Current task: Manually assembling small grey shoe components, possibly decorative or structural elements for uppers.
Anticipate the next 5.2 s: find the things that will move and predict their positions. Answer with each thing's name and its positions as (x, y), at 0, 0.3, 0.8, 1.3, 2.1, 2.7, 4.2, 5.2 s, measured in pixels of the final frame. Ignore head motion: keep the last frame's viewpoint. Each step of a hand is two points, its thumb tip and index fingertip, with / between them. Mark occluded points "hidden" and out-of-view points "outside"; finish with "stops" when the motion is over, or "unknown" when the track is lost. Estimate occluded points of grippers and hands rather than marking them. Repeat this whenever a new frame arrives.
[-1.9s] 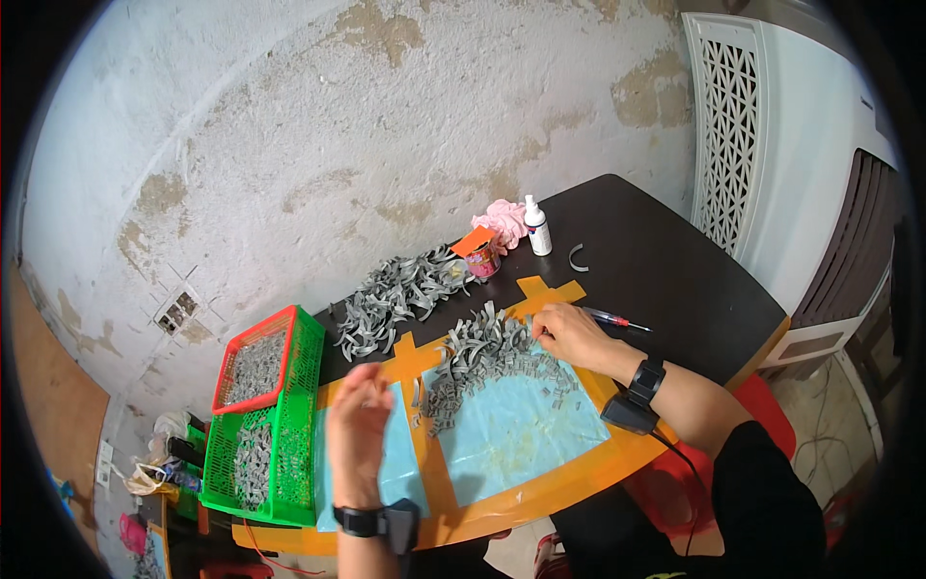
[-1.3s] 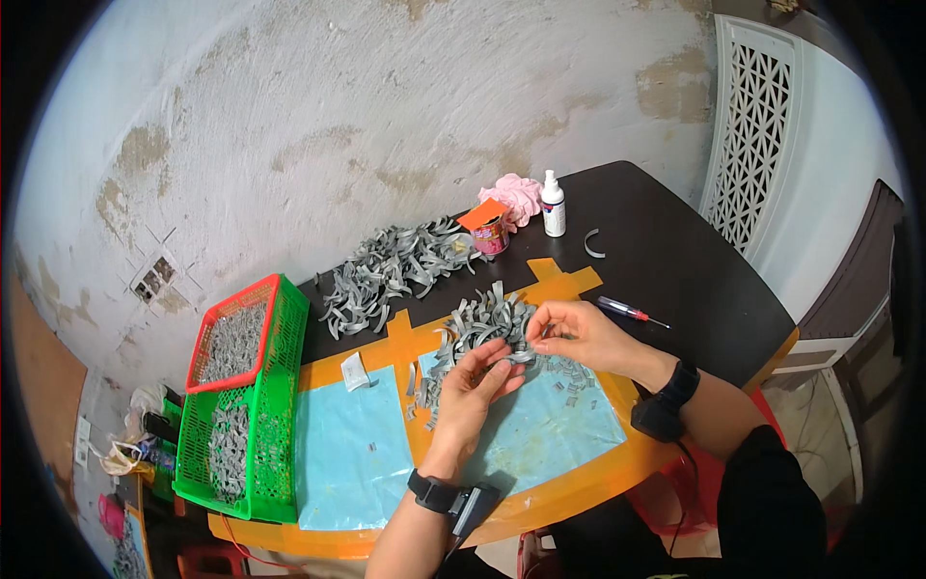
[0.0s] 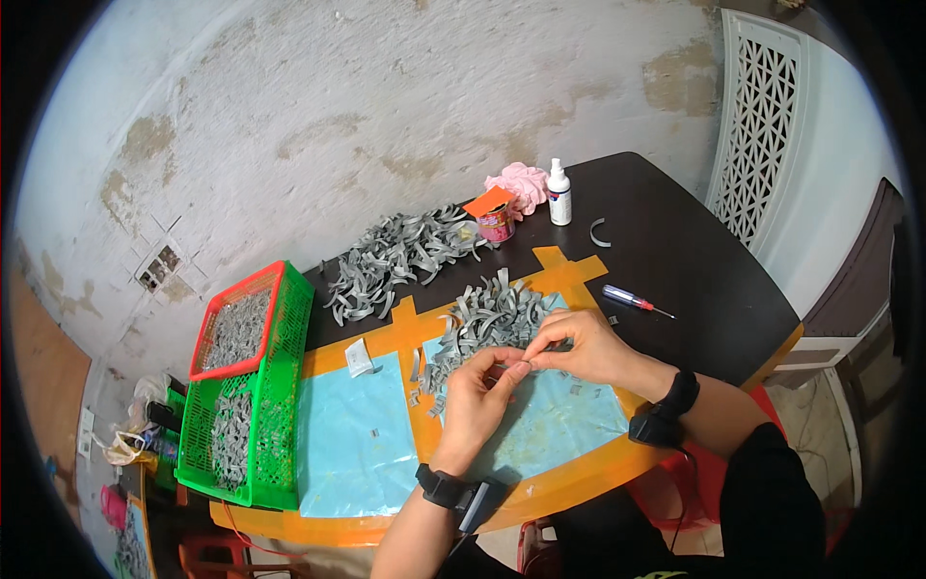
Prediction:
grey curved strap: (524, 362) (530, 367) (529, 368) (516, 364) (523, 365) (524, 378) stops
small metal buckle: hidden hidden hidden (503, 361) (508, 368) (518, 378) (524, 385) (525, 383)
left hand: (527, 365)/(525, 362) (480, 360)/(480, 367) (458, 385)/(452, 378) (498, 367)/(497, 353) (514, 379)/(504, 359) (530, 390)/(518, 370) (521, 382)/(524, 376) (526, 381)/(530, 379)
right hand: (536, 366)/(535, 357) (537, 362)/(530, 358) (534, 366)/(527, 361) (532, 369)/(524, 362) (538, 361)/(530, 361) (538, 377)/(524, 377) (551, 383)/(544, 378) (540, 382)/(533, 377)

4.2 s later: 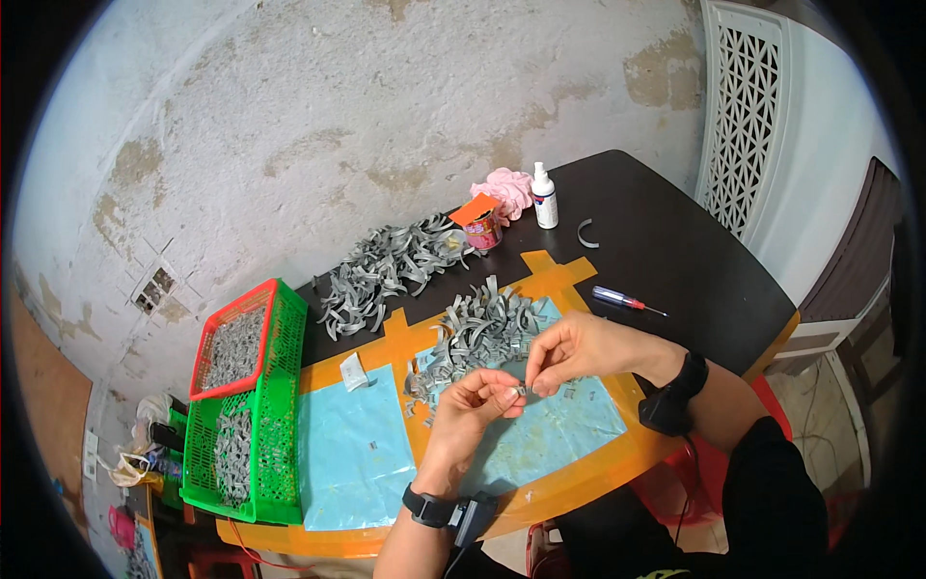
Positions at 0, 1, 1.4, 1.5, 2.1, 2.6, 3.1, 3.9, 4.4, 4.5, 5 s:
grey curved strap: (522, 388) (521, 389) (518, 382) (517, 380) (511, 370) (506, 370) (510, 375) (522, 381) (511, 385) stops
left hand: (515, 389)/(518, 382) (520, 387)/(524, 385) (521, 386)/(522, 384) (520, 384)/(522, 383) (503, 375)/(511, 363) (516, 383)/(513, 366) (505, 381)/(500, 371) (520, 390)/(515, 373) (521, 392)/(503, 378) stops
right hand: (544, 389)/(538, 383) (534, 387)/(527, 383) (536, 388)/(530, 387) (534, 387)/(531, 386) (534, 385)/(535, 383) (532, 376)/(532, 373) (532, 384)/(527, 372) (529, 370)/(522, 370) (533, 377)/(528, 371) (534, 379)/(529, 369) (533, 382)/(521, 364)

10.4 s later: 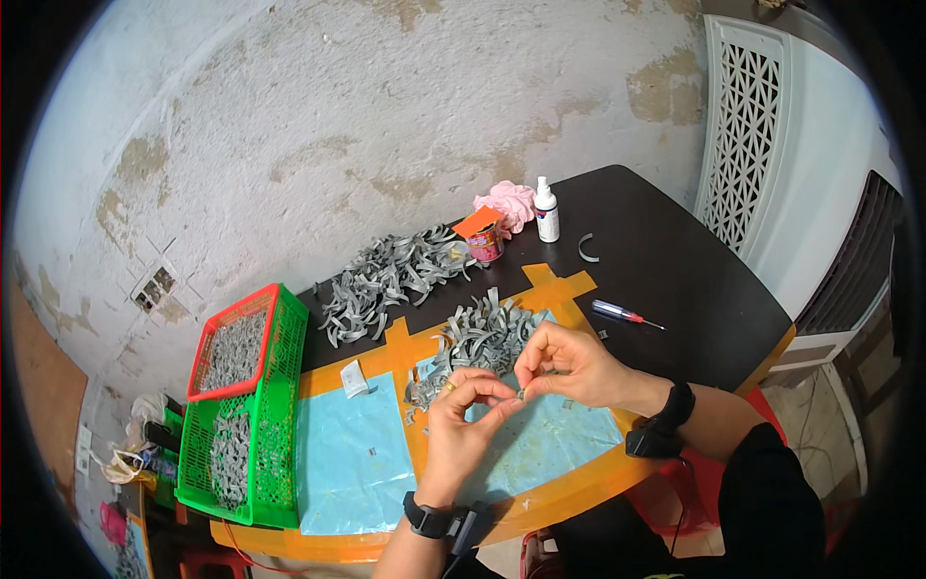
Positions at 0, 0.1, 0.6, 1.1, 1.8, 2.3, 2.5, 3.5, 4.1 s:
grey curved strap: (521, 394) (521, 396) (519, 396) (516, 391) (517, 393) (234, 428) hidden hidden hidden
left hand: (521, 403)/(512, 393) (522, 406)/(513, 397) (520, 405)/(513, 404) (515, 399)/(509, 391) (514, 394)/(511, 395) (229, 412)/(232, 406) (250, 420)/(229, 405) (454, 430)/(450, 416) (471, 391)/(478, 376)
right hand: (530, 390)/(537, 364) (530, 395)/(535, 371) (532, 399)/(526, 388) (536, 388)/(534, 380) (532, 395)/(534, 383) (528, 386)/(530, 376) (524, 392)/(529, 382) stops

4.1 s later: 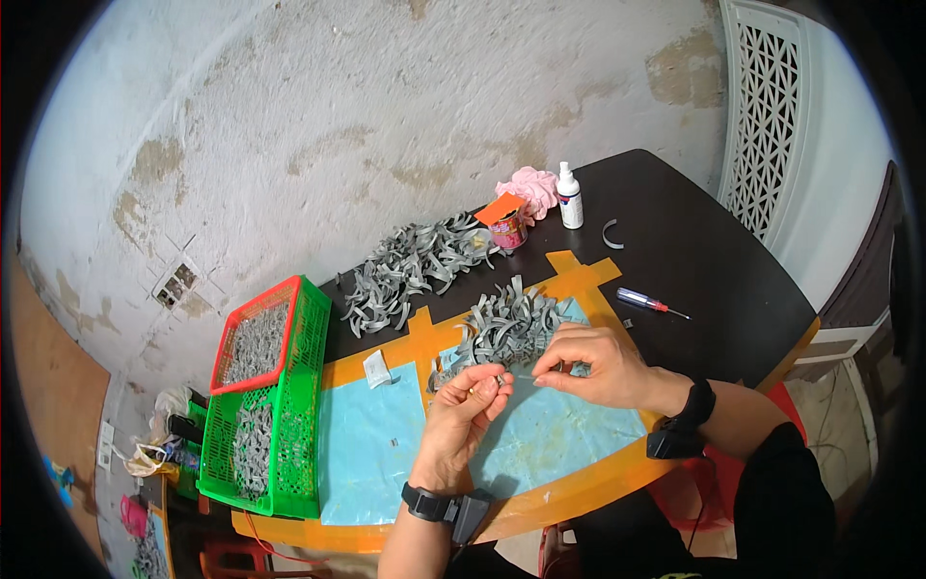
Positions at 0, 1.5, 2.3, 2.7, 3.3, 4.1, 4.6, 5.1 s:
small metal buckle: (501, 381) (516, 386) (518, 387) (523, 389) (517, 380) (517, 382) (523, 387) (527, 388)
left hand: (493, 382)/(499, 367) (526, 395)/(511, 379) (515, 390)/(510, 379) (520, 391)/(523, 367) (510, 385)/(510, 372) (508, 384)/(510, 375) (515, 390)/(516, 378) (518, 392)/(520, 380)

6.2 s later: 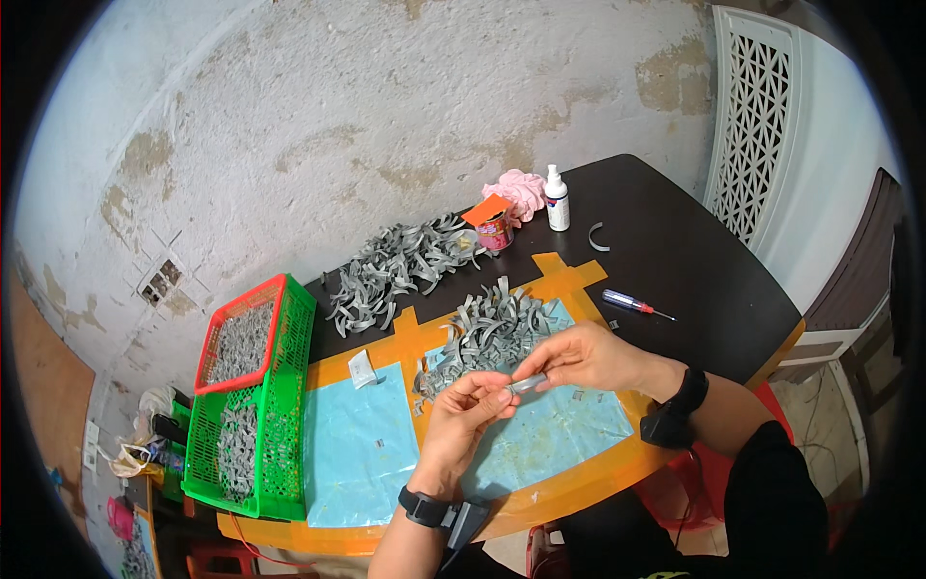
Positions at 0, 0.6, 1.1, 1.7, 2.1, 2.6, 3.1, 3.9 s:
right hand: (540, 388)/(523, 377) (544, 389)/(538, 389) (537, 390)/(536, 387) (538, 389)/(529, 388) (539, 391)/(541, 390) (537, 389)/(537, 375) (528, 386)/(533, 368) (531, 382)/(527, 380)

